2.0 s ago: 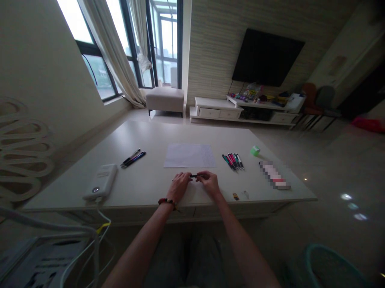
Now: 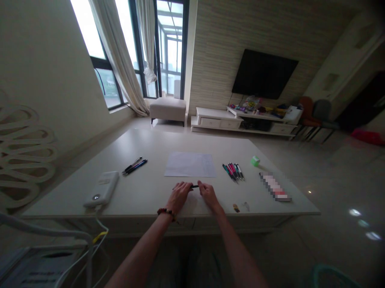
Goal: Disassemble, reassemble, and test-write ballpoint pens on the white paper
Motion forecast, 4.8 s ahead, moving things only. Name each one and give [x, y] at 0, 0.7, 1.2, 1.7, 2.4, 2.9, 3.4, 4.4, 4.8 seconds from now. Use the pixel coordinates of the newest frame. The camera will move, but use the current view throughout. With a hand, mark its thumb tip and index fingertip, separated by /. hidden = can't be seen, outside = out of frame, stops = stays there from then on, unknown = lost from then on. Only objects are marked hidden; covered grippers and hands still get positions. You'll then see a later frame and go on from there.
black and white ballpoint pen: [194, 186] [194, 187] [194, 187] [198, 183] [211, 176] [217, 169] [222, 161] [209, 158] [208, 158]
left hand: [192, 190]/[194, 187] [192, 190]/[194, 186] [192, 190]/[194, 185] [188, 186]/[191, 182] [191, 186]/[189, 173] [189, 184]/[189, 180] stops
right hand: [199, 183]/[200, 192] [198, 183]/[199, 193] [198, 184]/[200, 193] [207, 178]/[206, 187] [210, 174]/[209, 181] [231, 159]/[226, 171] [235, 151]/[228, 162] [204, 159]/[202, 162] [203, 160]/[202, 163]

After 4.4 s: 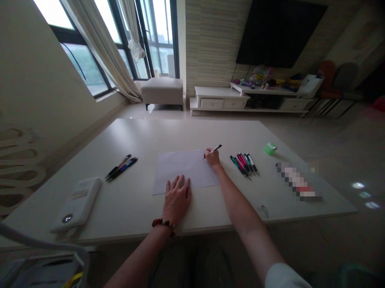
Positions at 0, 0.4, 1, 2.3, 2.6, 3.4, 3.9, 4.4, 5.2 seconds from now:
black and white ballpoint pen: [213, 151] [211, 151] [215, 152] [234, 168] stops
blue ballpoint pen (grip barrel): [125, 168] [125, 168] [125, 168] [125, 168] [126, 166] [157, 161] [189, 187] [193, 187] [186, 186]
dark upper pen barrel: hidden hidden hidden hidden [132, 162] [150, 155] [200, 191] [201, 188] [195, 188]
left hand: [189, 189]/[191, 180] [189, 189]/[191, 180] [188, 189]/[190, 178] [126, 177]/[125, 171] [115, 178]/[112, 177] [160, 173]/[162, 170] [196, 193]/[196, 188] [189, 193]/[191, 188] [183, 191]/[186, 187]
right hand: [206, 152]/[204, 155] [205, 153]/[204, 157] [212, 151]/[217, 142] [242, 176]/[242, 171] [242, 175]/[242, 172] [233, 178]/[231, 177] [205, 188]/[204, 200] [206, 183]/[203, 198] [199, 186]/[198, 194]

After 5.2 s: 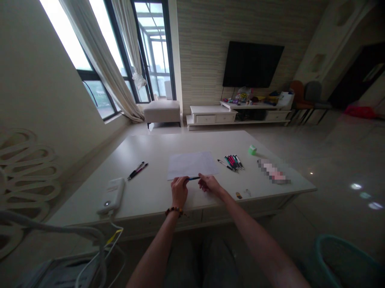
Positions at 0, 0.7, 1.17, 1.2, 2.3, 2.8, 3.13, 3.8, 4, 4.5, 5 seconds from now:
dark upper pen barrel: [197, 178] [197, 180] [198, 178] [198, 178] [200, 170] [209, 178] [206, 176] [207, 172] stops
thin pen ink refill: hidden hidden hidden hidden [193, 176] [194, 175] [195, 175] [200, 179] [200, 180] [203, 183] [205, 180]
left hand: [188, 180]/[190, 178] [189, 181]/[191, 179] [189, 181]/[190, 178] [189, 181]/[190, 178] [192, 181]/[193, 182] [192, 181]/[193, 182] [192, 182]/[193, 183] [196, 185]/[197, 186] stops
right hand: [199, 175]/[199, 182] [198, 176]/[199, 181] [197, 177]/[198, 179] [197, 176]/[199, 179] [202, 167]/[202, 164] [207, 173]/[209, 172] [208, 169]/[211, 171] [211, 176]/[212, 176] [209, 177]/[210, 176] [205, 184]/[205, 184] [210, 179]/[211, 178]

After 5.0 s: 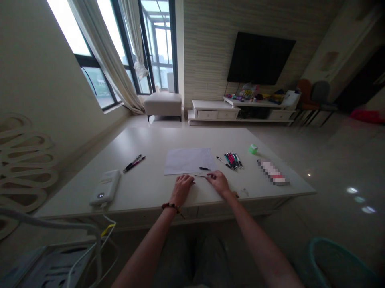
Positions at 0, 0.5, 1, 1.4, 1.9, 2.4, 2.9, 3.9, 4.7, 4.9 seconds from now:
left hand: [194, 184]/[194, 182] [176, 182]/[178, 177] [178, 186]/[180, 178] [188, 183]/[189, 181] [188, 183]/[189, 182] [186, 183]/[188, 182] [186, 183]/[188, 181] [186, 183]/[188, 180] [188, 185]/[190, 182] [187, 185]/[191, 183]
right hand: [208, 176]/[208, 175] [243, 181]/[243, 182] [218, 183]/[218, 181] [195, 184]/[195, 184] [193, 183]/[194, 183] [198, 179]/[197, 180] [195, 180]/[196, 178] [199, 180]/[197, 178] [196, 181]/[195, 180] [195, 182]/[195, 181]

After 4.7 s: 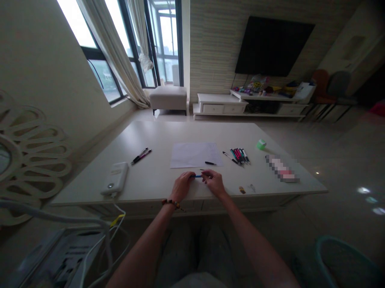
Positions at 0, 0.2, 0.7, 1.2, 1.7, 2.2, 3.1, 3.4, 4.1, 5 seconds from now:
blue ballpoint pen (grip barrel): [196, 177] [196, 177] [190, 172] [190, 171] [192, 173] [192, 173] [189, 175] stops
thin pen ink refill: [207, 170] [207, 170] [207, 170] [207, 171] [206, 172] [206, 173] [198, 173] stops
right hand: [201, 175]/[201, 174] [201, 176]/[200, 175] [213, 168]/[213, 168] [211, 171]/[211, 172] [212, 173]/[211, 173] [212, 173]/[210, 173] [203, 172]/[200, 169] [209, 172]/[208, 168] [209, 168]/[209, 168] [201, 171]/[202, 169]

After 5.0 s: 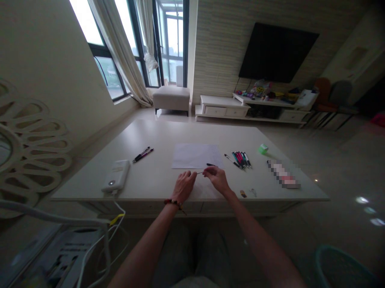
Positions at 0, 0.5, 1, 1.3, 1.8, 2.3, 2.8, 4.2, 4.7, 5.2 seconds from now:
dark upper pen barrel: [212, 165] [211, 164] [217, 167] [213, 168] [211, 167] [201, 173] [202, 175] [203, 178] stops
right hand: [204, 172]/[204, 171] [213, 165]/[214, 164] [221, 166]/[219, 166] [215, 166]/[214, 166] [214, 167]/[212, 166] [202, 172]/[202, 173] [206, 173]/[205, 178] [206, 175]/[207, 184] [206, 177]/[207, 186] [206, 174]/[209, 186]

